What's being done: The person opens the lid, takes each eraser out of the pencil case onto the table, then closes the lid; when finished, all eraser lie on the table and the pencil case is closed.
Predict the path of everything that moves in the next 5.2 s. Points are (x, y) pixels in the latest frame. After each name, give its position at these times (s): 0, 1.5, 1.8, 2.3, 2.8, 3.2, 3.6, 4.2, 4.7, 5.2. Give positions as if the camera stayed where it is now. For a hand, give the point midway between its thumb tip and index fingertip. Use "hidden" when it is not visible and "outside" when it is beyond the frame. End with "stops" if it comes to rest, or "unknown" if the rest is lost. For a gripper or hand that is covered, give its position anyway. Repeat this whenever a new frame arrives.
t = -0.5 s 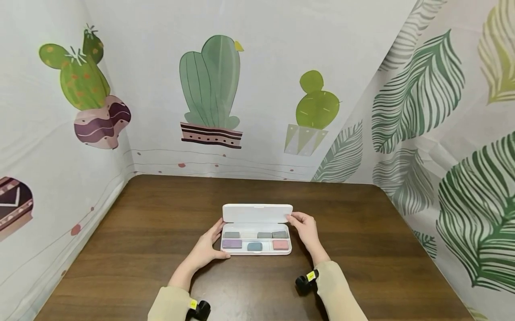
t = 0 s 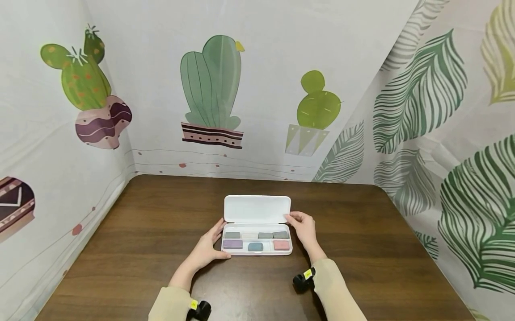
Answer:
right hand: (287, 216) (287, 215) (291, 212) (265, 216) (240, 230) (233, 233) stops

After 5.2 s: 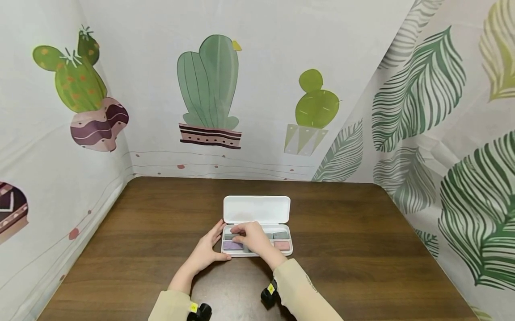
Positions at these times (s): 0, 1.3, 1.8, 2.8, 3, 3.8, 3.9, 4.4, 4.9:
gray eraser: (230, 236) (273, 224) (298, 229) (298, 234) stops
right hand: (231, 237) (274, 223) (300, 226) (300, 231) (299, 231) (297, 227) (295, 225) (273, 226) (253, 234)

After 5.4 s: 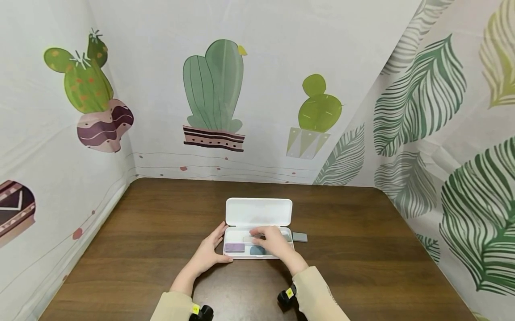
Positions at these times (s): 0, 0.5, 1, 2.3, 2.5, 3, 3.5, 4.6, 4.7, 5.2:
white eraser: (249, 239) (250, 239) (250, 239) (250, 238) (255, 238) (283, 234) (312, 233) (315, 238) stops
right hand: (252, 238) (251, 239) (251, 238) (252, 238) (256, 236) (284, 232) (314, 232) (318, 235) stops

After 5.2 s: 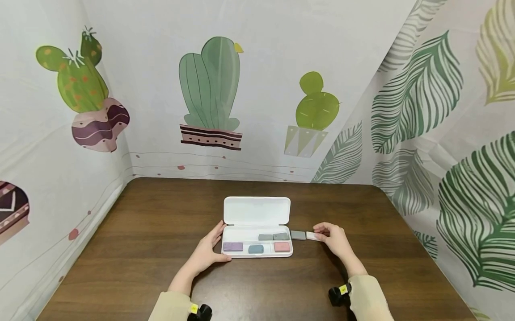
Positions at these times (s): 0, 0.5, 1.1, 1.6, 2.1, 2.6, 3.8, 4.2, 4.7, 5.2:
blue-gray eraser: (266, 236) (266, 236) (266, 236) (265, 236) (265, 237) (265, 236) (272, 232) (300, 227) (330, 236) (331, 240)
right hand: (316, 232) (299, 225) (270, 234) (266, 235) (265, 236) (265, 236) (272, 230) (302, 226) (331, 234) (333, 238)

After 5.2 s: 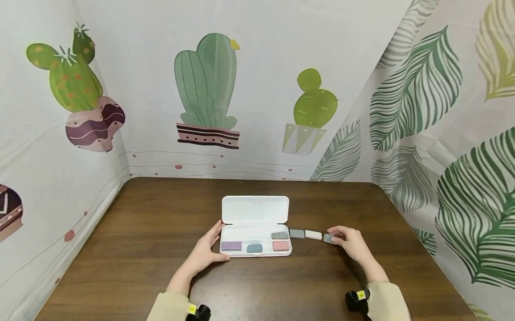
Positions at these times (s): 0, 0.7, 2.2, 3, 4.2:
right hand: (332, 236) (329, 232) (295, 226) (279, 233) (279, 236)

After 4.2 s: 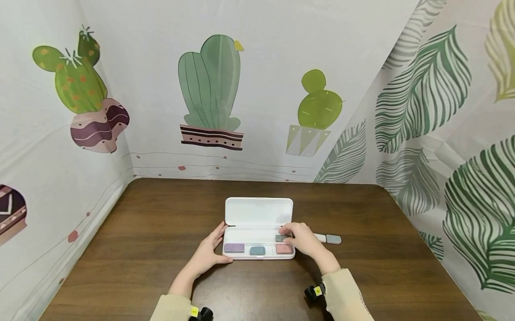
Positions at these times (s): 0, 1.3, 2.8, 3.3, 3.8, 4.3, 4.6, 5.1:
gray eraser: (282, 238) (282, 238) (321, 232) (345, 237) (348, 242) stops
right hand: (283, 238) (282, 239) (323, 231) (347, 236) (350, 241) (349, 239) stops

